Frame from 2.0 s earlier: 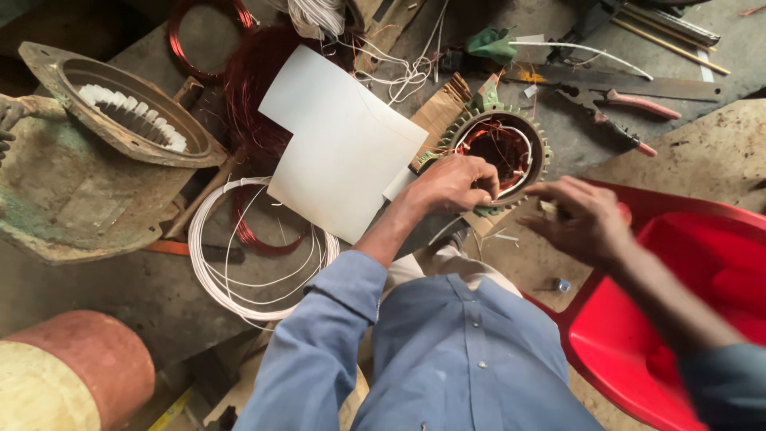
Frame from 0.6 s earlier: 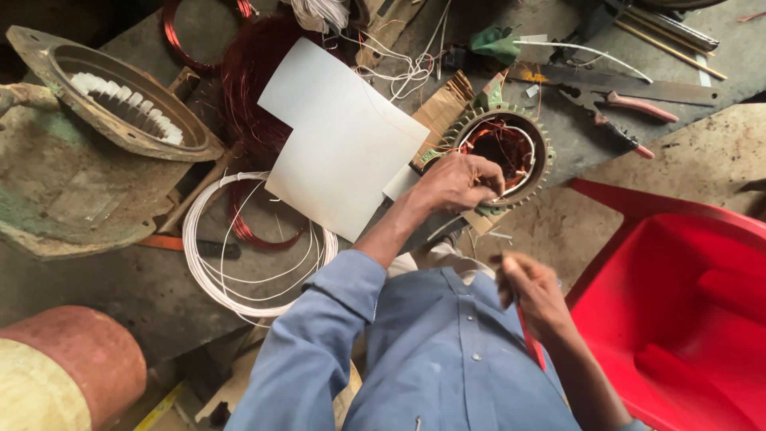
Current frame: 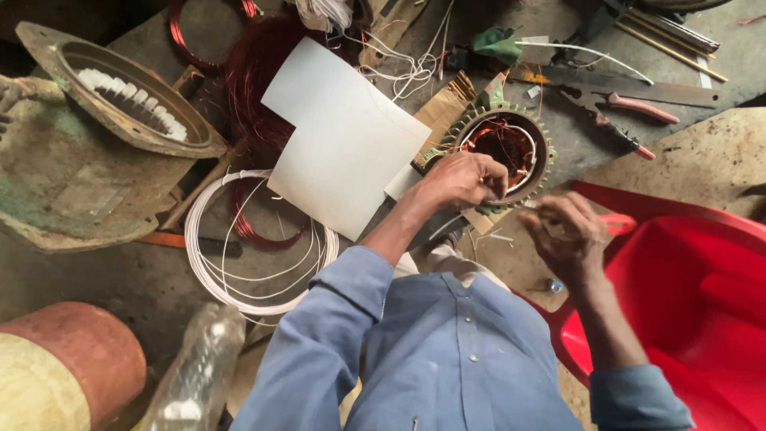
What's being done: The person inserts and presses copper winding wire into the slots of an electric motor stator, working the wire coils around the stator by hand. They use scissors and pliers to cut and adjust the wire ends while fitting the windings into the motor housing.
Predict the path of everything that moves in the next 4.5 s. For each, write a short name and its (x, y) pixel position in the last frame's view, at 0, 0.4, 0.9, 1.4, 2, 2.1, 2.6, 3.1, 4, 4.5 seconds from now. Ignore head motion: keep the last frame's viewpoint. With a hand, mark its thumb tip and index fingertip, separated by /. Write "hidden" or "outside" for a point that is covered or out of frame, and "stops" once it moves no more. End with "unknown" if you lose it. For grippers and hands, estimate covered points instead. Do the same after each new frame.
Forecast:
red-handled scissors: (608, 224) (646, 154) (607, 130) (539, 282) (510, 300) (513, 302) (527, 290) (623, 179) (585, 319) (521, 306)
left hand: (492, 201)/(500, 194) (492, 201)/(501, 193) (493, 200)/(501, 193) (490, 201)/(499, 193) (485, 204)/(490, 196) (484, 204)/(489, 197) (482, 196)/(492, 193) (482, 193)/(495, 190) (456, 172)/(458, 171) (419, 153)/(418, 149)
right hand: (516, 214)/(534, 200) (526, 218)/(531, 199) (532, 199)/(519, 192) (505, 225)/(506, 199) (527, 235)/(531, 219) (519, 239)/(528, 220) (532, 207)/(534, 200) (511, 218)/(520, 191) (617, 263)/(593, 255) (529, 310)/(514, 293)

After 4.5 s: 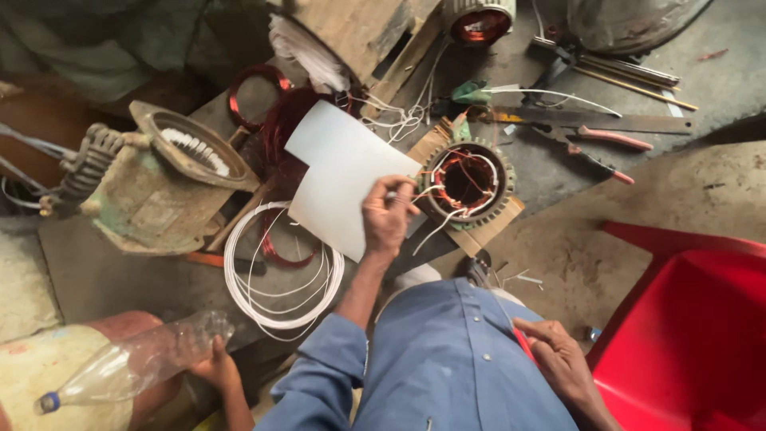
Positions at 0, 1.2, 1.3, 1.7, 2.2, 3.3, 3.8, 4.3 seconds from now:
red-handled scissors: (517, 332) (593, 186) (592, 158) (581, 149) (592, 136) (580, 113) stops
long white insulation sleeve: (557, 93) (557, 93) (557, 93) (572, 94) (567, 99) (551, 86) stops
short white sleeve piece: hidden hidden hidden hidden (538, 144) (552, 239) (532, 213) (523, 213)
left hand: (409, 186)/(409, 183) (530, 164)/(537, 144) (544, 133)/(552, 125) (525, 125)/(523, 125) (542, 146)/(539, 149) (453, 218)/(454, 203) (472, 217)/(481, 205) (475, 215)/(484, 208)
right hand: (533, 341)/(518, 323) (605, 216)/(587, 211) (591, 187)/(577, 196) (574, 183)/(552, 177) (579, 177)/(560, 158) (536, 250)/(534, 245) (513, 216)/(513, 206) (505, 216)/(506, 205)

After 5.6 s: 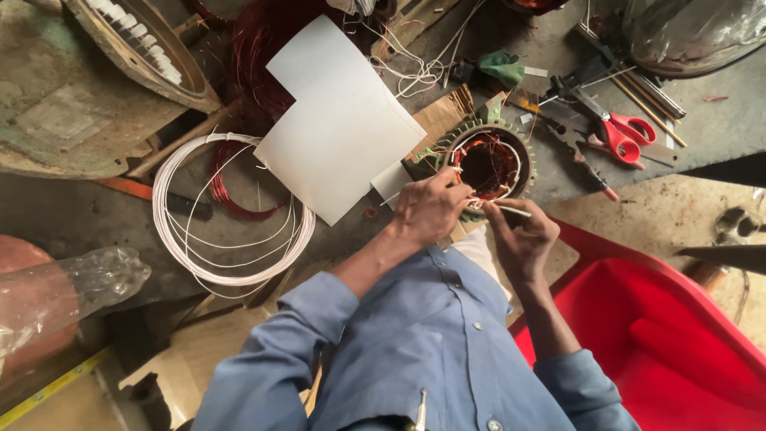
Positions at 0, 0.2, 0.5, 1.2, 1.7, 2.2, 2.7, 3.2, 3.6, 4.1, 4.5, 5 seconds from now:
short white sleeve piece: (512, 211) (515, 201) (503, 202) (471, 197) (482, 202) hidden hidden hidden hidden hidden hidden hidden
left hand: (465, 198)/(466, 195) (458, 188)/(463, 192) (462, 188)/(459, 190) (446, 195)/(454, 188) (477, 204)/(479, 195) (476, 206)/(480, 203) (476, 192)/(481, 196) (474, 195)/(476, 192) (474, 187)/(473, 182) stops
right hand: (489, 203)/(494, 200) (492, 197)/(495, 193) (483, 198)/(487, 192) (457, 192)/(464, 189) (485, 209)/(489, 200) (499, 214)/(501, 212) (506, 204)/(503, 208) (529, 188)/(519, 170) (496, 198)/(482, 192) (490, 182)/(491, 173) (495, 183)/(496, 176) (495, 182)/(489, 174)

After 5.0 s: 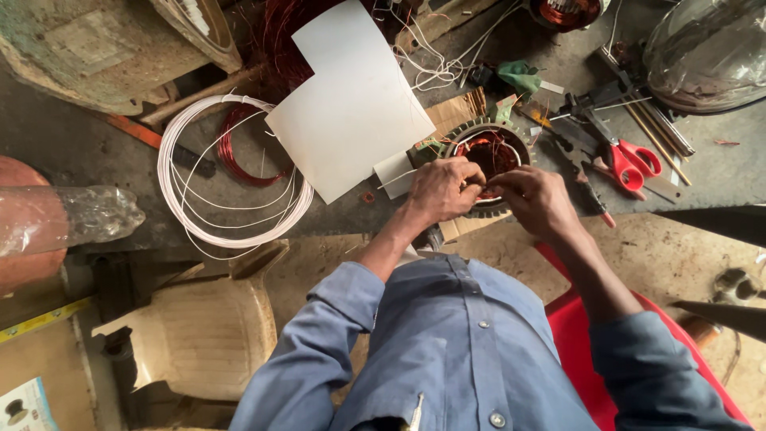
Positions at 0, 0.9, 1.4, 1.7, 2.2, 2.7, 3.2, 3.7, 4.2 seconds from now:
left hand: (479, 190)/(479, 185) (482, 190)/(478, 183) (483, 199)/(485, 193) (488, 199)/(492, 195) (489, 198)/(493, 201) (500, 207)/(495, 203) stops
right hand: (496, 189)/(492, 181) (509, 197)/(487, 181) (494, 197)/(498, 195) (508, 211)/(503, 192) (509, 206)/(507, 205) (506, 206)/(511, 210) (503, 214)/(509, 213) stops

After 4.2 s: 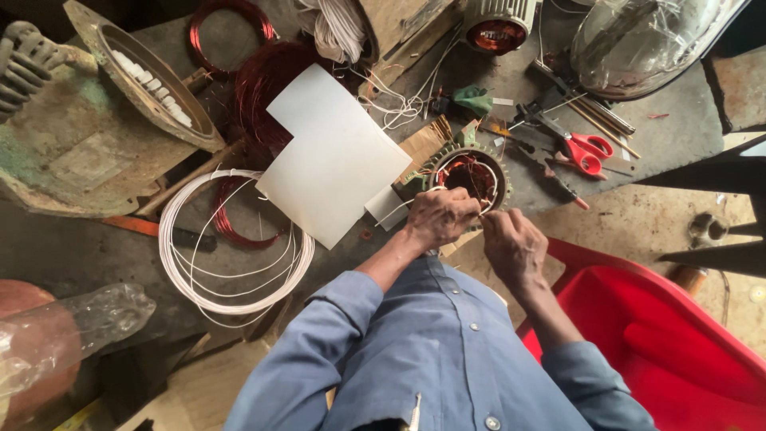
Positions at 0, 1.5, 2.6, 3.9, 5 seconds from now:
right hand: (485, 219)/(490, 217) (487, 223)/(489, 214) (494, 215)/(493, 211) (488, 222)/(494, 221) (549, 184)/(547, 144)

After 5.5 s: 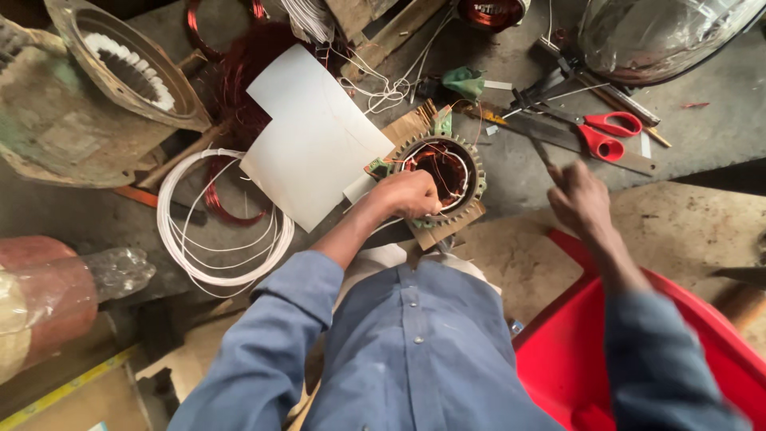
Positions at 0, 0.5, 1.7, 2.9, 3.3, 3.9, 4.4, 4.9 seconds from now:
pink-handled pliers: (551, 165) (486, 263) (467, 279) (475, 276) (470, 278) (481, 294) (459, 257) (456, 243)
left hand: (435, 207)/(429, 211) (439, 209)/(427, 212) (452, 209)/(452, 209) (458, 212)/(455, 209) (461, 209)/(457, 207) (461, 202)/(458, 203) (464, 202)/(455, 209) (464, 199)/(451, 210)
right hand: (547, 170)/(566, 174) (485, 279)/(495, 268) (465, 293)/(463, 294) (478, 305)/(474, 291) (460, 329)/(470, 279) (494, 313)/(478, 311) (441, 286)/(449, 256) (430, 267)/(452, 244)

